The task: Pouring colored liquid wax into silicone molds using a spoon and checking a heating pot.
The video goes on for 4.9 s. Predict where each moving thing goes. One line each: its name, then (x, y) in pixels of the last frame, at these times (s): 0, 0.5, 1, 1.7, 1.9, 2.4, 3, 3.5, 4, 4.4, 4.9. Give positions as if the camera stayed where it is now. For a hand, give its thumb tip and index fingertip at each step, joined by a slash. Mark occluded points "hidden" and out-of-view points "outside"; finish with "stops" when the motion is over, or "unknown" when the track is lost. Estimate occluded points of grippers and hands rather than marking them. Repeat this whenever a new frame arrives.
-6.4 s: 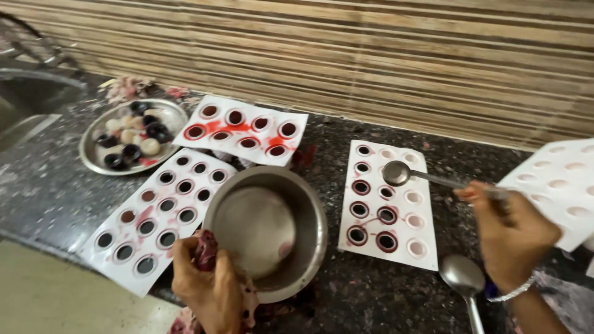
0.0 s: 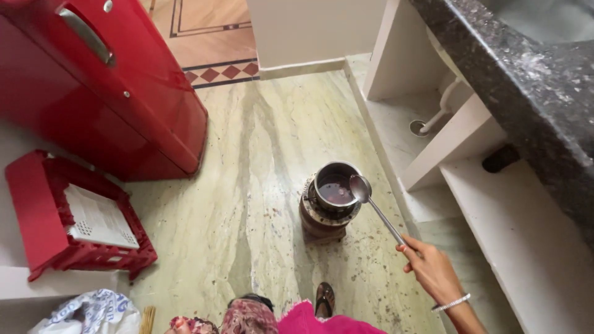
long steel ladle: (381, 215) (353, 183) (347, 195) (347, 192) (343, 199) (347, 197) (346, 202) (347, 188) (348, 201) stops
pink patterned cloth: hidden (230, 265) (216, 236) (220, 231) (221, 233) (221, 238) (224, 239) (222, 232) stops
right hand: (402, 247)/(398, 243) (362, 200)/(363, 202) (353, 211)/(356, 212) (350, 205)/(353, 208) (347, 210)/(351, 214) (355, 210)/(352, 210) (350, 209)/(352, 212) (351, 204)/(352, 205) (353, 213)/(356, 218) stops

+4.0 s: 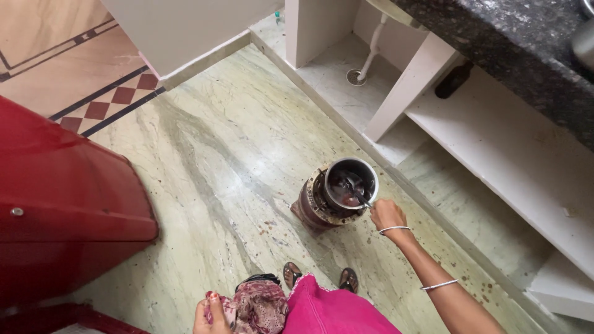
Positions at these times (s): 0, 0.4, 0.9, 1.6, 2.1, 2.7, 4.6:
long steel ladle: (362, 199) (364, 198) (364, 200) (364, 192) (357, 204) (369, 200) outside
pink patterned cloth: (251, 307) (251, 307) (251, 306) (248, 306) (246, 308) (251, 305) (455, 218)
left hand: (214, 295)/(219, 300) (214, 294)/(219, 300) (214, 293)/(219, 297) (214, 290)/(216, 296) (212, 293)/(216, 296) (224, 285)/(224, 290) (456, 208)/(458, 203)
right hand: (374, 210)/(379, 211) (377, 210)/(374, 213) (375, 210)/(376, 211) (377, 208)/(376, 212) (368, 211)/(368, 216) (383, 220)/(380, 214) outside

